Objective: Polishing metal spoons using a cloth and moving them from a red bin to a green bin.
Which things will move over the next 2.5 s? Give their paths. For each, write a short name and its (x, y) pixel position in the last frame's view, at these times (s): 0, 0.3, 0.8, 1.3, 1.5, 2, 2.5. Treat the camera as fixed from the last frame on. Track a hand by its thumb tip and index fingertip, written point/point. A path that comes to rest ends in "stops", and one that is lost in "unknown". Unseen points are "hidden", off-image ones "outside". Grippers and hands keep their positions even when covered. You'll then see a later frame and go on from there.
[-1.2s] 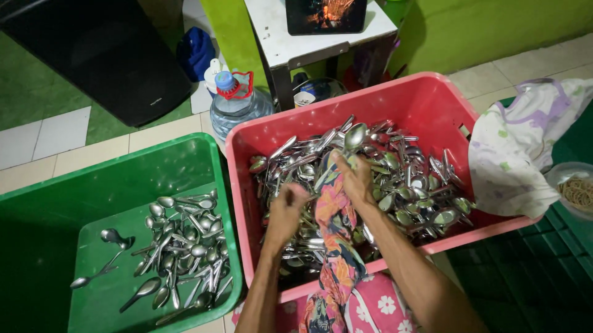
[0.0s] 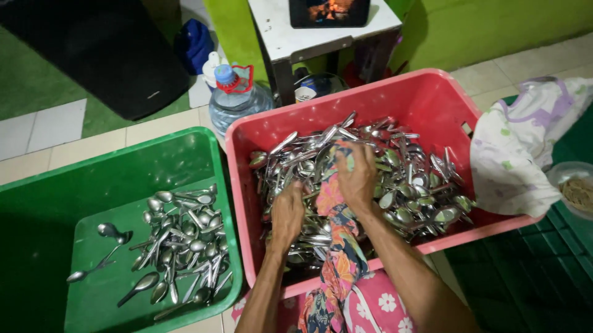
floral cloth: (340, 236) (342, 248) (344, 242) (344, 250) stops
metal spoon: (289, 178) (308, 159) (354, 149) hidden hidden hidden hidden
metal spoon: hidden hidden hidden (265, 174) (279, 159) hidden hidden
metal spoon: hidden hidden hidden hidden hidden (291, 181) (307, 170)
left hand: (300, 186)/(308, 198) (295, 185)/(301, 189) (304, 192)/(309, 194) (283, 176)/(287, 178) (283, 179)/(296, 178) (293, 188)/(304, 199) (309, 192)/(304, 197)
right hand: (338, 155)/(344, 147) (315, 174)/(315, 164) (357, 150)/(356, 146) (313, 183)/(317, 173) (304, 192)/(307, 184) (327, 173)/(324, 160) (324, 174)/(321, 162)

